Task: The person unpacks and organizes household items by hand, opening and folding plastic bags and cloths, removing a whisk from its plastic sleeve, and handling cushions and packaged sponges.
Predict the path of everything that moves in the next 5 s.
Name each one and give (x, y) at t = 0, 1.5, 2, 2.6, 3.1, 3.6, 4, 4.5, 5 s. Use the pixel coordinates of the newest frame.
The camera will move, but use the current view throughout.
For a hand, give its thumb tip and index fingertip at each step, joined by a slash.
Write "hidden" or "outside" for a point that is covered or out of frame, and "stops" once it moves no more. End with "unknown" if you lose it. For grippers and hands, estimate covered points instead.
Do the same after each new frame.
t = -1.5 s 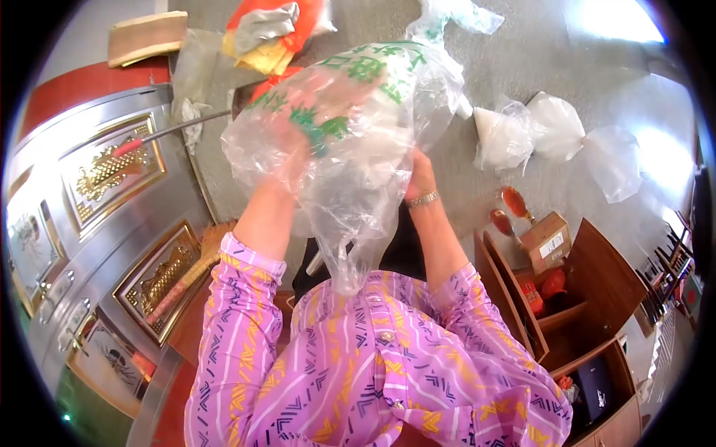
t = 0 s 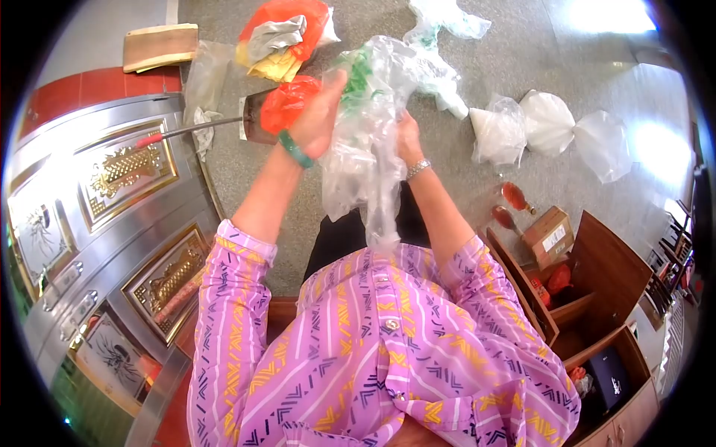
steel whisk: hidden (369, 128) (333, 98) (348, 157) (342, 160) (268, 226) (299, 168) (316, 158) (347, 135)
clear plastic bag with green lettering: (367, 129) (291, 107) (251, 97) (262, 100) (247, 105) (266, 139) (285, 137) (255, 103) (277, 107)
left hand: (359, 88)/(370, 82) (270, 121)/(289, 112) (247, 98)/(266, 85) (210, 108)/(224, 89) (230, 104)/(243, 96) (227, 132)/(228, 145) (253, 106)/(267, 93) (264, 78)/(252, 57) (219, 95)/(245, 70)
right hand: (374, 117)/(381, 108) (394, 177)/(362, 186) (288, 215)/(294, 183) (343, 112)/(340, 120) (306, 165)/(280, 151) (329, 210)/(293, 195) (353, 195)/(328, 174) (277, 163)/(299, 79) (320, 133)/(308, 103)

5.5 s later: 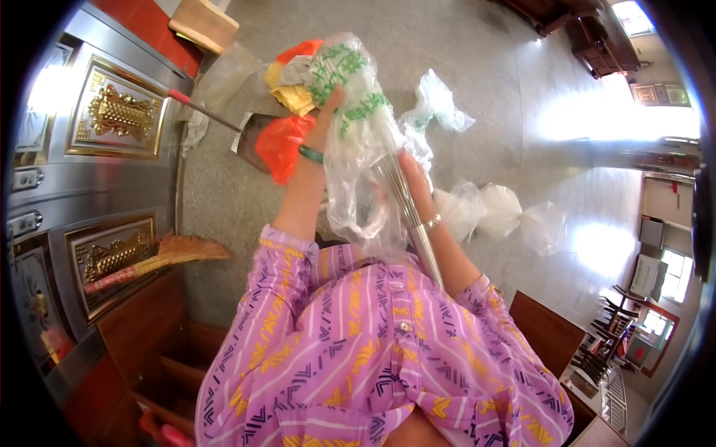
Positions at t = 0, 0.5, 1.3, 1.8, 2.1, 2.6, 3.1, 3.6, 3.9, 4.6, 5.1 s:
steel whisk: (397, 184) (404, 182) (407, 188) (394, 171) (391, 168) (373, 147) (392, 171) (388, 146) (370, 144) (353, 145) (353, 164)
clear plastic bag with green lettering: (358, 140) (363, 143) (362, 151) (358, 138) (359, 140) (348, 129) (346, 101) (330, 111) (310, 108) (317, 94) (322, 121)
left hand: (336, 89)/(363, 90) (345, 95)/(370, 94) (327, 109)/(348, 99) (311, 112)/(331, 99) (316, 107)/(334, 93) (313, 107)/(314, 99) (315, 85)/(331, 74) (304, 100)/(312, 90) (291, 100)/(279, 99) (318, 119)/(324, 115) (356, 159)/(361, 160)
right hand: (401, 155)/(385, 153) (442, 144)/(438, 141) (362, 220)/(363, 195) (406, 184)/(370, 196) (398, 192)/(372, 200) (399, 180)/(395, 176) (405, 153)/(392, 146) (381, 159)/(372, 156) (368, 163)/(362, 171) (362, 160)/(366, 165) (372, 197)/(371, 182)

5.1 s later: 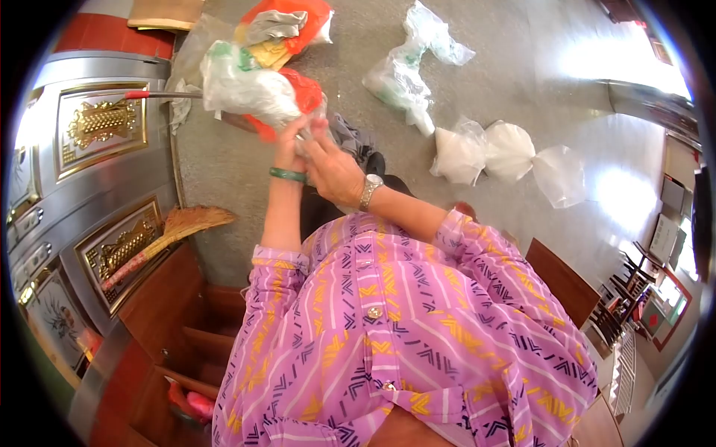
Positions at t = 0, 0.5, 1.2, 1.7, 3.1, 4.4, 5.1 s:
steel whisk: (293, 125) (283, 119) (235, 152) (190, 204) (329, 431) (441, 436) (434, 440)
clear plastic bag with green lettering: (248, 87) (228, 79) (186, 126) (134, 205) (306, 441) (414, 446) outside
left hand: (302, 117)/(310, 116) (295, 99)/(293, 107) (248, 124)/(251, 134) (180, 186)/(187, 188) (329, 405)/(337, 409) (434, 427)/(436, 431) (429, 428)/(434, 439)
right hand: (313, 160)/(309, 145) (321, 170)/(331, 159) (285, 192)/(295, 185) (203, 191)/(207, 183) (285, 222)/(290, 218) (314, 301)/(315, 292) (316, 279)/(317, 272)

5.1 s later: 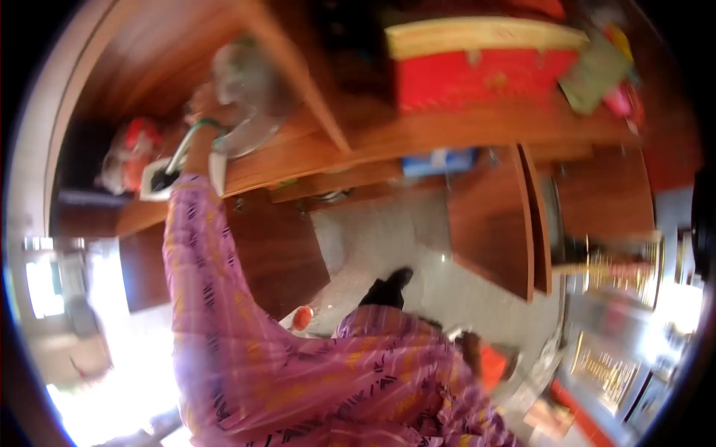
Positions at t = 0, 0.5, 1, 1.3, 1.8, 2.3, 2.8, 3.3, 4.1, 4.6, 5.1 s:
steel whisk: (207, 117) (227, 120) (239, 165) (239, 165) hidden hidden hidden hidden hidden hidden hidden
clear plastic bag with green lettering: (241, 69) (243, 93) (277, 125) (277, 125) hidden hidden hidden hidden hidden hidden hidden
red plastic bag: (490, 365) (490, 365) (490, 365) (490, 365) (490, 365) (490, 365) (490, 365) (480, 377) (537, 347) (534, 354) (533, 364)
left hand: (231, 104)/(208, 81) (227, 83)/(200, 80) (290, 179)/(280, 176) (420, 280)/(414, 277) (500, 313)/(493, 314) (566, 322)/(564, 319) (553, 383)/(553, 381) (531, 381)/(532, 380) (546, 375)/(545, 368) (550, 375)/(549, 374) (553, 379)/(548, 374)
right hand: (462, 333)/(460, 333) (455, 339)/(450, 338) (462, 379)/(459, 379) (466, 396)/(462, 397) (478, 399)/(473, 399) (487, 396)/(485, 394) (480, 392)/(478, 388) (474, 383)/(472, 379) (468, 349)/(454, 340) (492, 385)/(486, 375) (521, 389)/(521, 390)

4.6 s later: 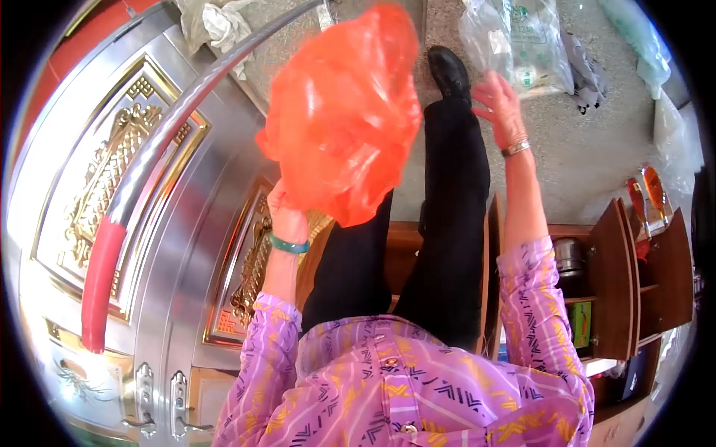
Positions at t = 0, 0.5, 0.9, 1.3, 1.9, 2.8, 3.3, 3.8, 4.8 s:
red plastic bag: (341, 117) (359, 146) (345, 182) (330, 178) (379, 190) (439, 273) (471, 259) (510, 278) hidden
translucent white bag with packet inside: (517, 45) (517, 45) (517, 45) (516, 40) (563, 128) (482, 148) (482, 136) (569, 165) hidden
grey cloth with black straps: (584, 69) (584, 69) (584, 69) (584, 69) (584, 69) (584, 69) (566, 58) (617, 159) hidden
left hand: (298, 183)/(298, 170) (294, 202)/(310, 181) (330, 195)/(322, 186) (317, 193)/(312, 185) (375, 210)/(368, 187) (470, 235)/(476, 224) (468, 230)/(468, 211) (532, 252)/(531, 240) unknown
right hand: (485, 74)/(485, 72) (416, 159)/(408, 144) (474, 69)/(503, 56) (496, 38)/(502, 33) (565, 178)/(565, 170) (564, 159)/(570, 149) (582, 83)/(595, 67) (618, 185)/(619, 174) unknown

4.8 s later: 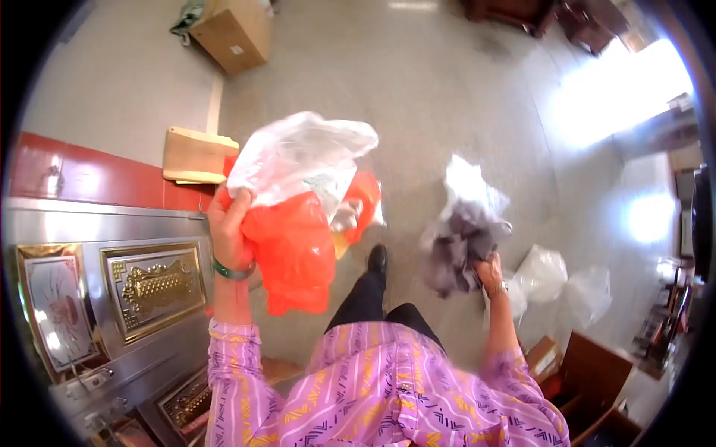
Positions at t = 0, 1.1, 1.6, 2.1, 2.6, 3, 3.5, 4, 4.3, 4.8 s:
red plastic bag: (289, 248) (258, 85) (225, 60) (176, 21) (177, 17) (184, 26) (192, 54) (220, 38) (220, 37) (212, 29)
translucent white bag with packet inside: (300, 159) (261, 42) (213, 28) outside (188, 4) (193, 1) (197, 10) (197, 21) (196, 27) (197, 27)
grey cloth with black straps: (462, 248) (384, 17) outside outside stops
left hand: (238, 192)/(244, 179) (213, 71)/(211, 73) (199, 58)/(199, 59) (147, 26)/(148, 29) (161, 22)/(160, 28) (172, 33)/(169, 35) (179, 63)/(178, 64) (199, 52)/(209, 48) (196, 51)/(201, 51) (193, 43)/(196, 46)
right hand: (472, 263)/(475, 250) (379, 8)/(379, 12) outside outside (219, 8)/(218, 9) outside outside (208, 3)/(210, 9) (212, 2)/(216, 11) (221, 9)/(223, 12)

